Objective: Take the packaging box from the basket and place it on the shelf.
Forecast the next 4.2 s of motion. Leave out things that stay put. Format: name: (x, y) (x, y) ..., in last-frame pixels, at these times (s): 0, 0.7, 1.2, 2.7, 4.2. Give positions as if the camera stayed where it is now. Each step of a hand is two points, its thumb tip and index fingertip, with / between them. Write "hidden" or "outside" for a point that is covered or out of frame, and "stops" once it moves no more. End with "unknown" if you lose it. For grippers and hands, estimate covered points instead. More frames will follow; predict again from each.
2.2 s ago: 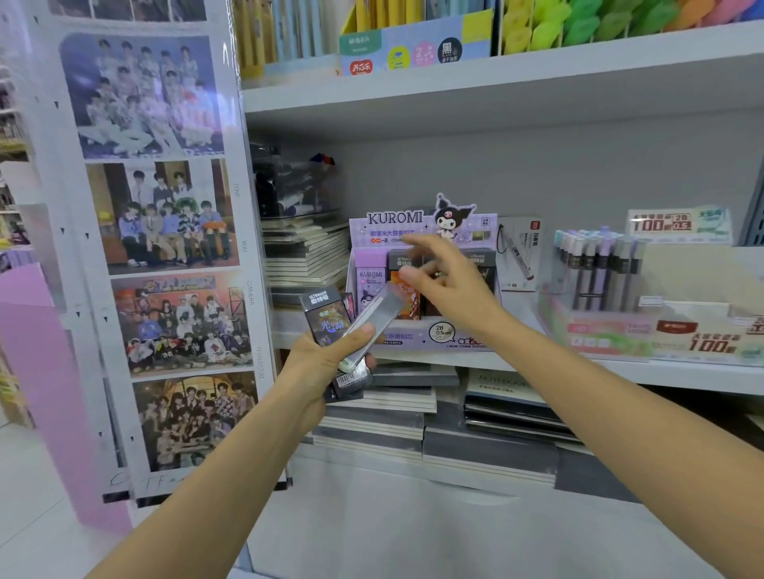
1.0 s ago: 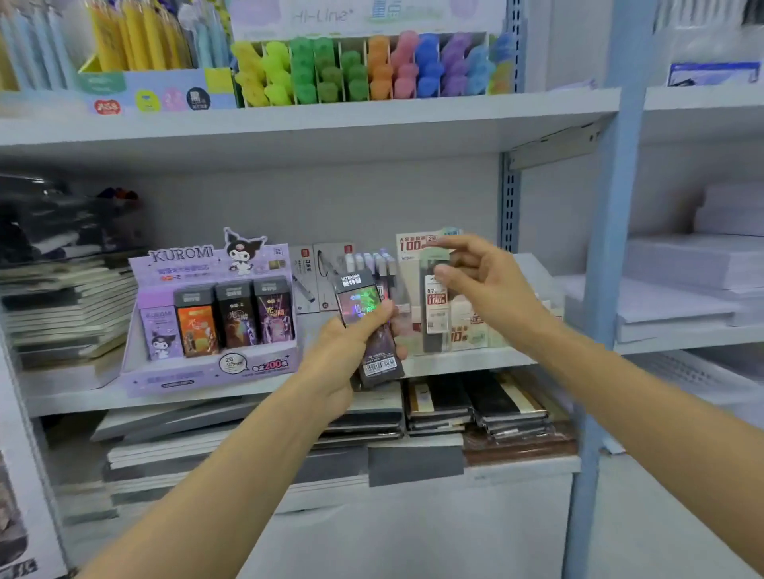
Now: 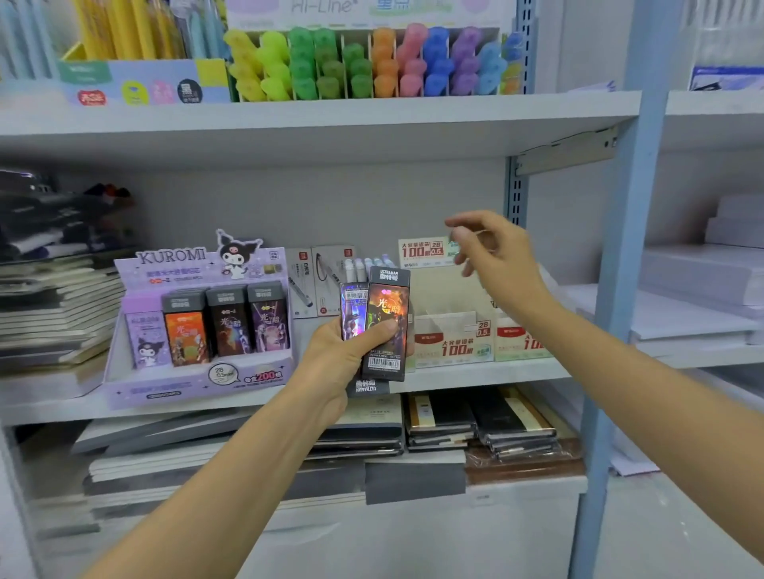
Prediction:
black case with orange holographic print: (386, 324) (273, 309) (259, 314) (252, 320) (244, 320)
black case with purple holographic print: (357, 332) (185, 373) (162, 386) (192, 384) (294, 306)
left hand: (397, 324)/(391, 318) (148, 356)/(166, 354) (103, 380)/(120, 365) (155, 373)/(158, 361) (221, 410)/(230, 355)
right hand: (457, 230)/(448, 219) (264, 279)/(256, 269) (222, 299)/(227, 282) (213, 308)/(212, 289) (279, 285)/(272, 273)

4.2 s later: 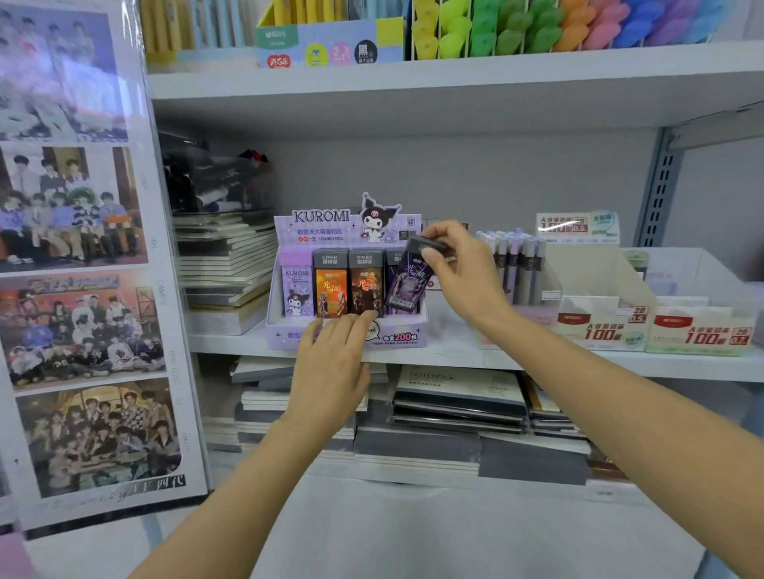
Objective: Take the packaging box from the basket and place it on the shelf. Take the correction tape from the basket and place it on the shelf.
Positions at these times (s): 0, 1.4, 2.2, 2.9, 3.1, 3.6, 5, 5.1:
black case with purple holographic print: (413, 276) (400, 286) stops
left hand: (361, 363)/(371, 313) outside outside outside outside outside outside outside
right hand: (426, 249)/(420, 237) outside outside outside outside outside outside outside

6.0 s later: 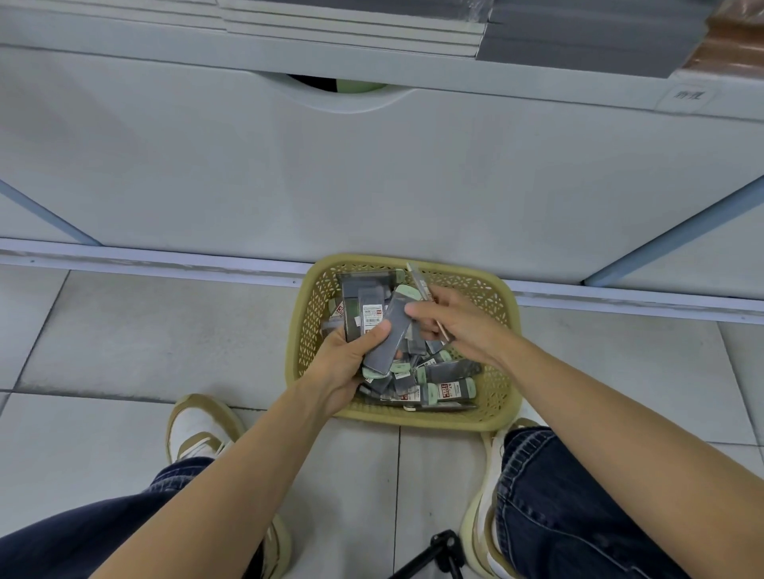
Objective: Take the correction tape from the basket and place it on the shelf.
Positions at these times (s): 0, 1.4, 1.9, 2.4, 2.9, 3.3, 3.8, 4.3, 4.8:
black holographic case with white sticker: (353, 306) (342, 292) (355, 257) outside hidden hidden hidden hidden hidden
small bunch of green-capped lead cases: (426, 303) (419, 278) (439, 265) outside hidden hidden hidden hidden hidden
green-capped pencil lead case: (371, 313) (369, 305) (381, 285) (442, 25) hidden hidden hidden hidden hidden
left hand: (391, 326)/(393, 326) (367, 306)/(382, 297) (395, 285)/(387, 276) outside unknown
right hand: (405, 309)/(401, 307) (423, 264)/(412, 256) (434, 239)/(419, 230) outside unknown

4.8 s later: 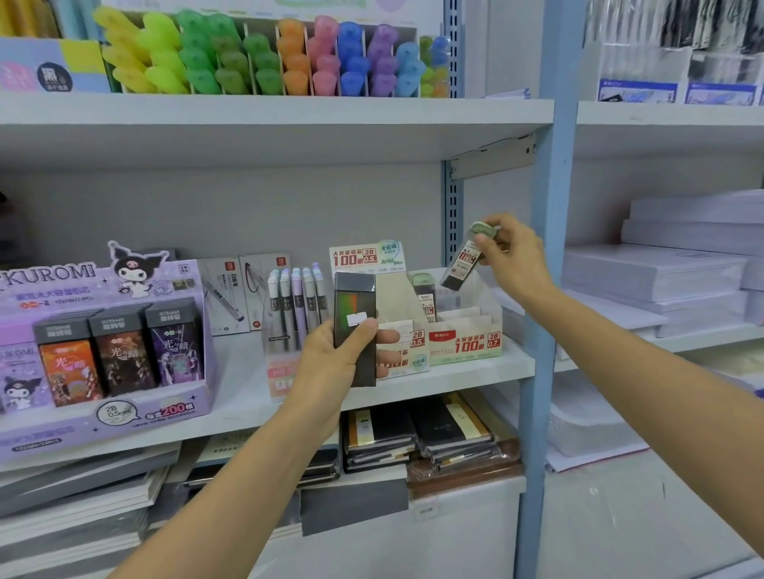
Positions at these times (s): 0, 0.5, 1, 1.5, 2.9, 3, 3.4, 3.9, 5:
black holographic case with white sticker: (355, 328) (346, 335) (305, 349) (161, 378) (58, 367) (59, 367) (25, 389) hidden hidden
green-capped pencil lead case: (467, 257) (441, 294) (441, 294) (441, 294) hidden hidden hidden hidden hidden
left hand: (370, 317)/(376, 310) (367, 333)/(366, 323) (329, 349)/(331, 333) (128, 375)/(173, 379) (41, 488)/(46, 416) (47, 483)/(49, 413) outside/(92, 526) outside outside
right hand: (478, 234)/(477, 229) (451, 277)/(444, 260) (300, 290)/(279, 268) (141, 321)/(174, 322) (52, 343)/(42, 314) (56, 360)/(44, 317) (77, 499)/(54, 489) outside outside

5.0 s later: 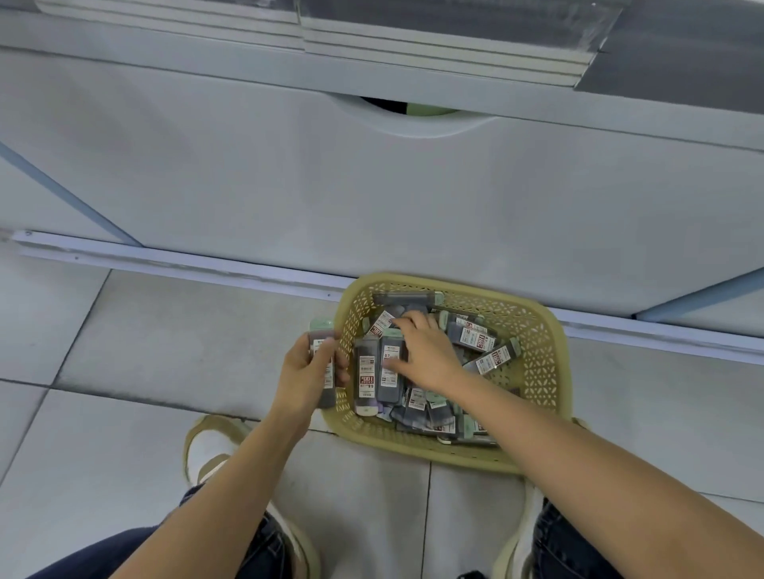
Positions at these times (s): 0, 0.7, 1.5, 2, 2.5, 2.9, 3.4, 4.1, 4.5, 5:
purple Kuromi case: hidden hidden hidden (384, 374) (378, 346) (394, 308) (415, 270) (349, 204) hidden hidden
white-capped pencil lead case: (366, 377) (366, 377) (365, 377) (390, 333) (374, 311) (359, 291) (293, 274) outside hidden hidden
bunch of green-capped lead cases: (322, 363) (329, 363) (310, 358) (324, 342) (338, 329) (317, 326) (258, 313) (136, 28) hidden hidden
left hand: (332, 339)/(339, 338) (343, 335)/(348, 340) (332, 350)/(335, 352) (342, 331)/(352, 340) (380, 334)/(380, 332) (361, 319)/(360, 329) (310, 284)/(331, 291) (254, 4)/(252, 40) unknown
right hand: (382, 362)/(393, 317) (380, 349)/(377, 317) (355, 372)/(369, 328) (386, 321)/(391, 296) (386, 323)/(377, 282) (414, 287)/(406, 238) (460, 217)/(473, 266) (338, 136)/(303, 4) unknown

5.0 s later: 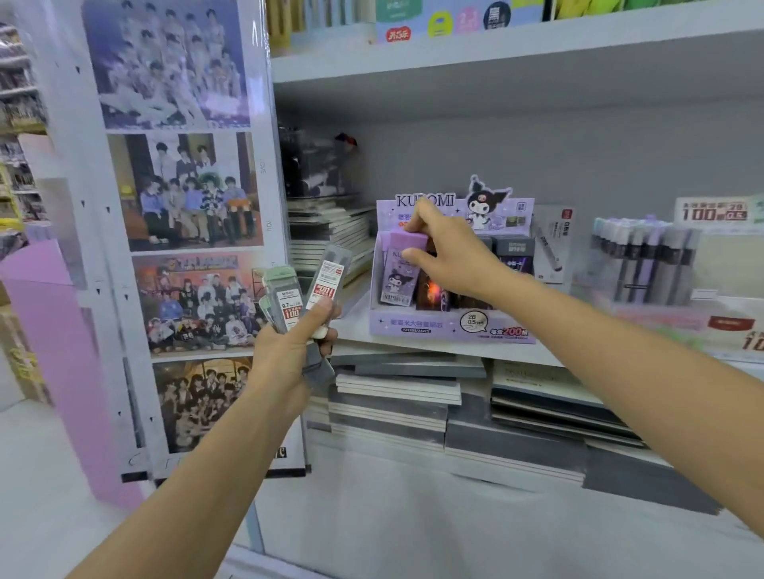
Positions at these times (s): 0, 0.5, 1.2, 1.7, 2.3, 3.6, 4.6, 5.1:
white-capped pencil lead case: (327, 282) (334, 286) (341, 289) (379, 296) (526, 348) (745, 272) stops
white-capped pencil lead case: hidden hidden hidden hidden hidden (664, 292) outside outside
bunch of green-capped lead cases: (288, 310) (294, 314) (301, 316) (338, 313) (465, 322) (692, 315) (675, 321) (665, 313)
left hand: (328, 299)/(330, 298) (333, 300)/(339, 307) (340, 305)/(338, 304) (379, 305)/(371, 305) (511, 326)/(502, 324) (718, 316)/(701, 310) (707, 312)/(700, 319) (695, 302)/(687, 307)
right hand: (404, 254)/(410, 237) (396, 249)/(400, 233) (407, 239)/(404, 233) (393, 244)/(379, 221) (525, 333)/(512, 316) (738, 220)/(729, 212) outside outside

